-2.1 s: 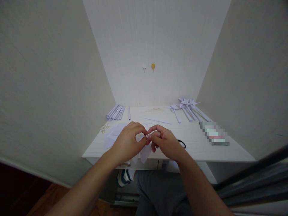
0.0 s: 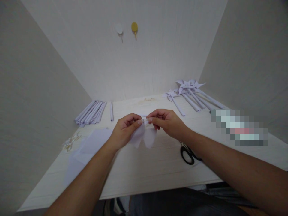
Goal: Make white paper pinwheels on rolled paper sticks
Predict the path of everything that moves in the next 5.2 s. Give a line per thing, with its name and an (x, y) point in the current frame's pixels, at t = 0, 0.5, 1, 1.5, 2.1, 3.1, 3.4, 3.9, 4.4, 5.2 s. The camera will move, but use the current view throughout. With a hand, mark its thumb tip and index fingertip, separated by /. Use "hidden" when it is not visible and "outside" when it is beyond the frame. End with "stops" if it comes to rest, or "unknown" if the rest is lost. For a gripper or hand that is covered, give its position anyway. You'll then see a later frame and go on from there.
white paper pinwheel head: (144, 133) (144, 133) (142, 135) (144, 137) (145, 135) (144, 134) (144, 135) (142, 140) (144, 138) (143, 138)
right hand: (147, 120)/(148, 119) (147, 123)/(147, 121) (145, 125)/(146, 123) (145, 125)/(146, 123) (145, 125)/(147, 122) (147, 124)/(147, 120) (146, 124)/(148, 121) (146, 126)/(145, 122) stops

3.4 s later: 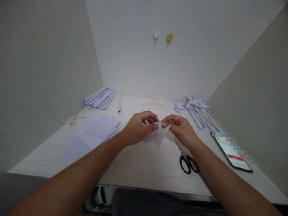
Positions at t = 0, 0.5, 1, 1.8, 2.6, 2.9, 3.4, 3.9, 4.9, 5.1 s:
right hand: (162, 125)/(163, 122) (161, 126)/(160, 122) (161, 126)/(160, 123) (160, 127)/(159, 125) (160, 127)/(159, 125) (160, 128)/(160, 126) (161, 127)/(162, 124) (160, 127)/(162, 123) (156, 129)/(161, 124) (156, 129)/(160, 124)

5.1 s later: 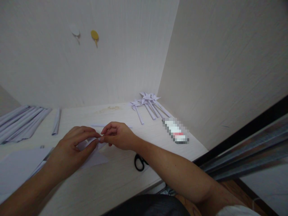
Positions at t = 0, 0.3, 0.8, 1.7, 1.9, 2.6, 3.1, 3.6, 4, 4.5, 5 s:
white paper pinwheel head: (94, 151) (94, 150) (93, 138) (95, 143) (94, 145) (95, 143) (94, 145) (94, 148) (93, 147) (95, 147) (93, 149)
left hand: (97, 138)/(101, 138) (98, 138)/(99, 138) (92, 135)/(85, 122) (94, 135)/(97, 134) (96, 135)/(99, 136) (97, 138)/(103, 137) (96, 135)/(97, 136) (99, 136)/(100, 138) (96, 136)/(97, 137) (95, 137)/(98, 137) (95, 138)/(96, 139)
right hand: (94, 144)/(102, 135) (99, 141)/(101, 134) (101, 137)/(103, 134) (102, 139)/(103, 135) (102, 139)/(103, 135) (106, 137)/(106, 135) (104, 137)/(105, 135) (105, 137)/(104, 135) (103, 137)/(103, 134) (101, 138)/(102, 134) (100, 139)/(101, 136)

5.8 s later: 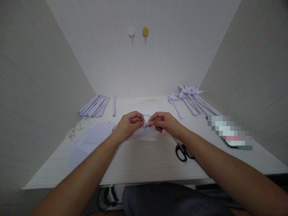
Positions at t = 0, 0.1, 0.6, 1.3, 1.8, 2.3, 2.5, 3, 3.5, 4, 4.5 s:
white paper pinwheel head: (145, 131) (145, 131) (145, 131) (144, 128) (144, 130) (141, 129) (143, 127) (143, 129) (142, 130) (141, 129) (144, 122)
left hand: (146, 124)/(144, 121) (147, 124)/(143, 121) (148, 125)/(145, 122) (144, 122)/(144, 120) (147, 122)/(146, 120) (147, 121)/(143, 113) (143, 118)/(144, 117) (144, 122)/(147, 122) (145, 124)/(148, 124) (145, 123)/(142, 118) (144, 120)/(140, 113)

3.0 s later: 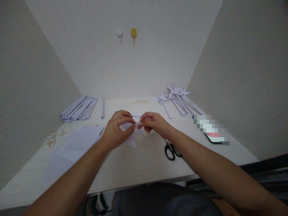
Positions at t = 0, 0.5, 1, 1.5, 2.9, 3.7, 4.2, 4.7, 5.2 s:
white paper pinwheel head: (132, 131) (131, 132) (130, 131) (134, 123) (136, 124) (135, 123) (137, 124) (137, 126) (137, 126)
left hand: (133, 124)/(136, 124) (134, 125)/(137, 126) (134, 124)/(132, 120) (133, 122)/(129, 115) (135, 123)/(135, 125) (133, 120)/(127, 113) (133, 122)/(134, 122) (136, 123)/(138, 126) (135, 121)/(138, 126)

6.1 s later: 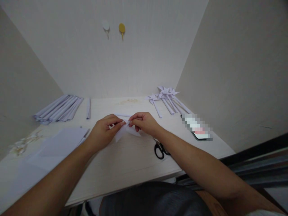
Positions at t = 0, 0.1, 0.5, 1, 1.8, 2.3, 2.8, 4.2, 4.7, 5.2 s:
left hand: (124, 123)/(125, 126) (124, 123)/(124, 124) (121, 120)/(123, 121) (122, 121)/(121, 122) (118, 125)/(123, 126) (120, 125)/(122, 125) (123, 124)/(120, 122) (122, 127)/(124, 124) (121, 128)/(124, 126) (121, 130)/(125, 129)
right hand: (130, 124)/(129, 122) (130, 124)/(129, 122) (130, 125)/(128, 122) (129, 125)/(128, 123) (129, 127)/(127, 125) (127, 127)/(127, 125) (126, 127)/(126, 124) (129, 127)/(126, 126) (128, 129)/(127, 126) (128, 132)/(127, 131)

